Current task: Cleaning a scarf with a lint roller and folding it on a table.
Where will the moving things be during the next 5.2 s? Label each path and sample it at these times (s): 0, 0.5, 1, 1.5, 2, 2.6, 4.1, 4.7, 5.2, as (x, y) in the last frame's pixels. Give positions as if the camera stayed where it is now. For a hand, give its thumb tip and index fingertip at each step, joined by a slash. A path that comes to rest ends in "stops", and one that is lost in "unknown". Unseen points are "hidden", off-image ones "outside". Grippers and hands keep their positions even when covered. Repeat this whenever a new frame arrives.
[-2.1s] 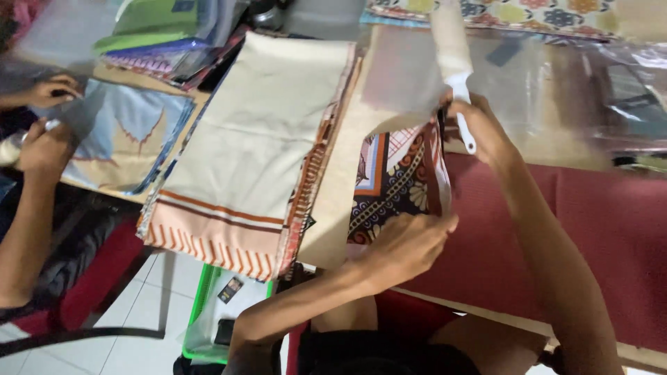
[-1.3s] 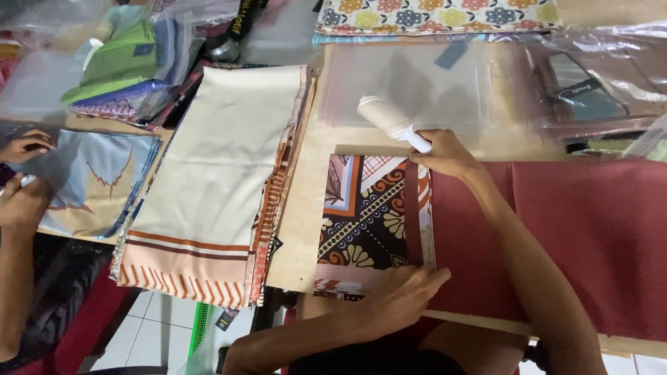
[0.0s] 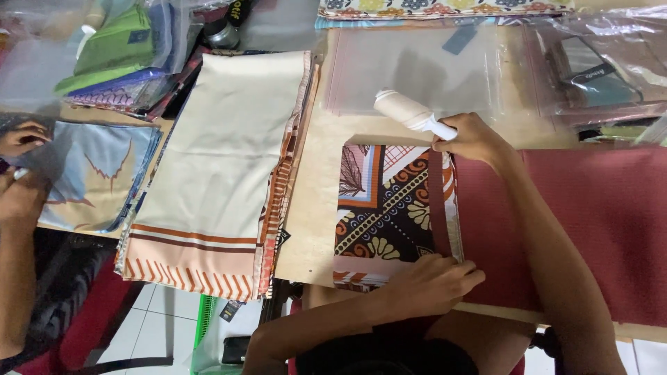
white lint roller: (413, 114) (416, 115) (415, 118) (417, 120) (409, 96) (373, 165) (447, 148) (478, 114) (470, 128)
maroon scarf with patterned ends: (495, 225) (497, 225) (509, 225) (540, 231) (557, 238) (504, 234) (525, 225) (525, 227) (518, 227)
left hand: (455, 282)/(471, 281) (464, 284)/(473, 283) (466, 288)/(479, 284) (469, 289)/(479, 288) (455, 286)/(475, 253) (407, 285)/(430, 260) (392, 154)/(396, 147) (398, 166)/(405, 151) (447, 279)/(473, 246)
right hand: (438, 148)/(434, 146) (441, 148)/(437, 144) (440, 151)/(444, 146) (444, 152)/(441, 144) (424, 125)/(435, 132) (398, 171)/(392, 162) (433, 197)/(427, 189) (480, 149)/(475, 145) (472, 162)/(466, 162)

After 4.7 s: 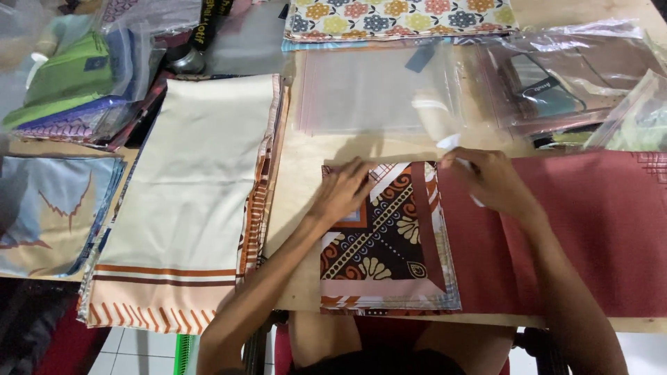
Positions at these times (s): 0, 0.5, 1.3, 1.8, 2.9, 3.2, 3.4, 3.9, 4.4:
white lint roller: (442, 130) (436, 142) (413, 157) (423, 152) (419, 157) (416, 168) (422, 161) (420, 162) (416, 150)
left hand: (372, 183)/(378, 169) (428, 293)/(449, 257) (438, 332)/(472, 296) stops
right hand: (447, 163)/(442, 160) (441, 174)/(436, 175) (444, 172)/(444, 165) (450, 165)/(446, 153) (450, 165)/(442, 157) (446, 176)/(442, 171) (451, 170)/(446, 161) (451, 171)/(445, 162) (444, 164)/(440, 151)

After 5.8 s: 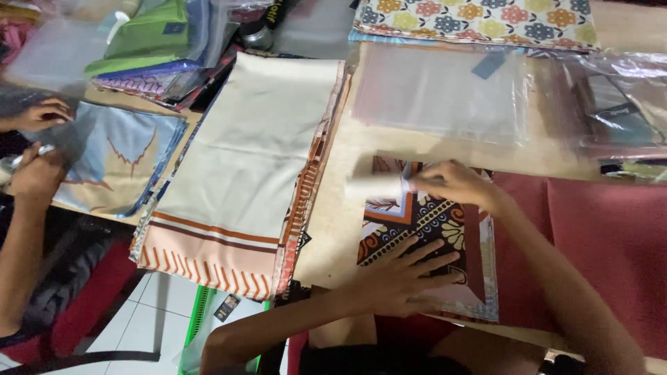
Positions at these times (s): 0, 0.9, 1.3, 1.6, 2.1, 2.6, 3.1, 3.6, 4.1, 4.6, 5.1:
white lint roller: (384, 186) (382, 190) (392, 151) (387, 192) (380, 184) (434, 107) (391, 235) (394, 213) (387, 216) (388, 217) (416, 172)
maroon scarf with patterned ends: (516, 250) (516, 253) (524, 257) (526, 254) (551, 256) (528, 256) (520, 248) (520, 246) (522, 250) (521, 250) (526, 260)
left hand: (438, 309)/(461, 276) (441, 311)/(462, 279) (443, 311)/(465, 279) (444, 312)/(464, 279) (442, 310)/(465, 277) (420, 178)/(434, 166) (415, 156)/(427, 159) (414, 150)/(425, 153) (414, 153)/(426, 153) (413, 151)/(424, 152) (402, 151)/(407, 139)
right hand: (417, 187)/(416, 190) (419, 187)/(415, 183) (411, 164)/(411, 157) (420, 189)/(417, 188) (412, 185)/(406, 186) (467, 135)/(459, 120) (425, 253)/(413, 245) (438, 234)/(422, 225) (429, 234)/(411, 219) (431, 232)/(415, 224) (460, 202)/(446, 188)

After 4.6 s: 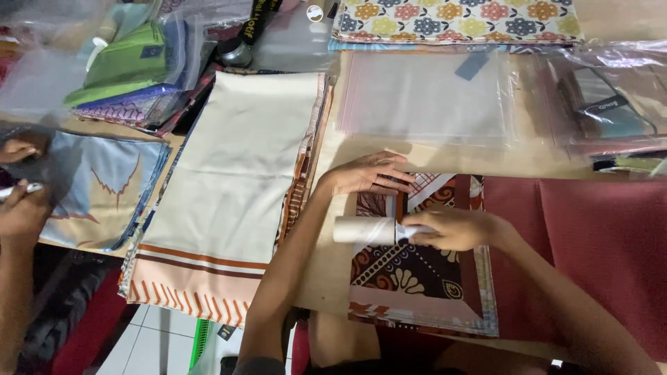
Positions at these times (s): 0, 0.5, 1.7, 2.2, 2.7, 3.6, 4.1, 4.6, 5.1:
white lint roller: (377, 230) (398, 186) (514, 205) (537, 209) (490, 178) (332, 144) (324, 126) (420, 305) (426, 303)
maroon scarf with patterned ends: (513, 258) (519, 266) (547, 262) (548, 264) (546, 268) (500, 261) (486, 267) (528, 271) (548, 272)
left hand: (396, 163)/(409, 161) (386, 162)/(391, 148) (405, 199)/(409, 178) (409, 202)/(408, 179) (390, 227)/(382, 190) (345, 275)/(353, 273) (335, 269)/(324, 239) (389, 280)/(385, 241) (396, 291)/(392, 245)
right hand: (420, 243)/(405, 235) (444, 215)/(430, 200) (501, 229)/(493, 222) (525, 240)/(520, 232) (512, 221)/(507, 212) (346, 167)/(355, 169) (333, 165)/(341, 152) (429, 369)/(415, 369) (432, 369)/(420, 366)

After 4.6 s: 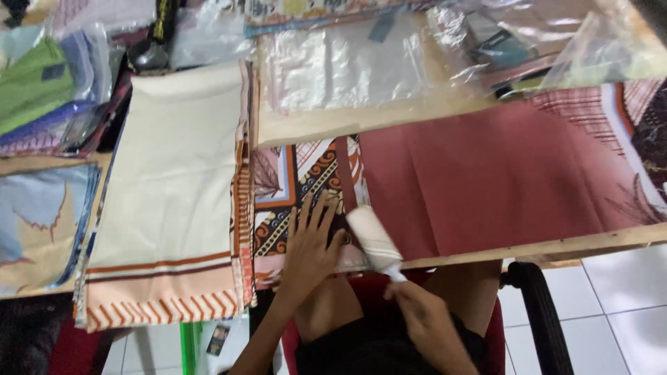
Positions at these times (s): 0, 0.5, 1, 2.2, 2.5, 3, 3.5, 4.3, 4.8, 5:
white lint roller: (378, 245) (383, 242) (556, 209) (452, 136) (479, 130) (504, 143) (447, 151) (512, 181) (487, 220) (546, 217)
maroon scarf with patterned ends: (459, 187) (473, 183) (466, 182) (455, 181) (458, 185) (456, 186) (450, 184) (450, 187) (456, 188) (460, 185)
left hand: (346, 231)/(336, 197) (354, 236)/(342, 199) (351, 234)/(342, 201) (359, 185)/(349, 146) stops
right hand: (397, 295)/(386, 300) (401, 296)/(390, 296) (549, 256)/(533, 247) (459, 173)/(453, 165) (468, 166)/(475, 177) (500, 179)/(492, 175) (458, 189)/(447, 185) (503, 219)/(496, 213) (484, 275)/(476, 256) (533, 260)/(520, 252)

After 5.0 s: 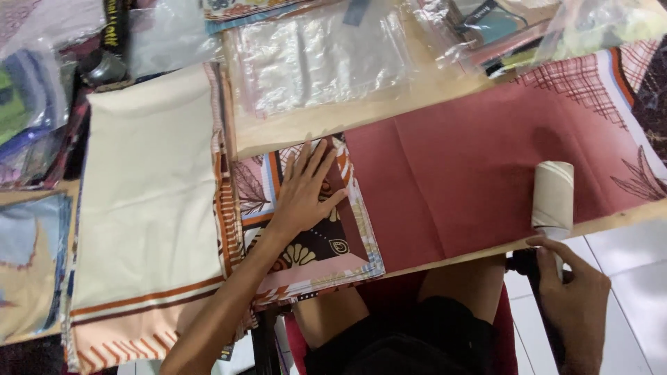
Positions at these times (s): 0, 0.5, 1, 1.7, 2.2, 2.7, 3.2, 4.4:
white lint roller: (552, 206) (354, 160) (375, 114) (271, 163) (255, 148) (270, 161) (267, 194) (268, 193)
maroon scarf with patterned ends: (459, 179) (448, 183) (412, 200) (393, 202) (380, 200) (391, 192) stops
left hand: (348, 191)/(335, 148) (395, 284)/(398, 241) (356, 284)/(354, 227) (331, 273)/(319, 234) (327, 272)/(311, 229) stops
right hand: (542, 253)/(528, 245) (375, 196)/(365, 194) (404, 153)/(406, 129) (306, 160)/(292, 150) (289, 147)/(282, 138) (303, 156)/(290, 149) (300, 180)/(286, 174) (303, 178)/(287, 175)

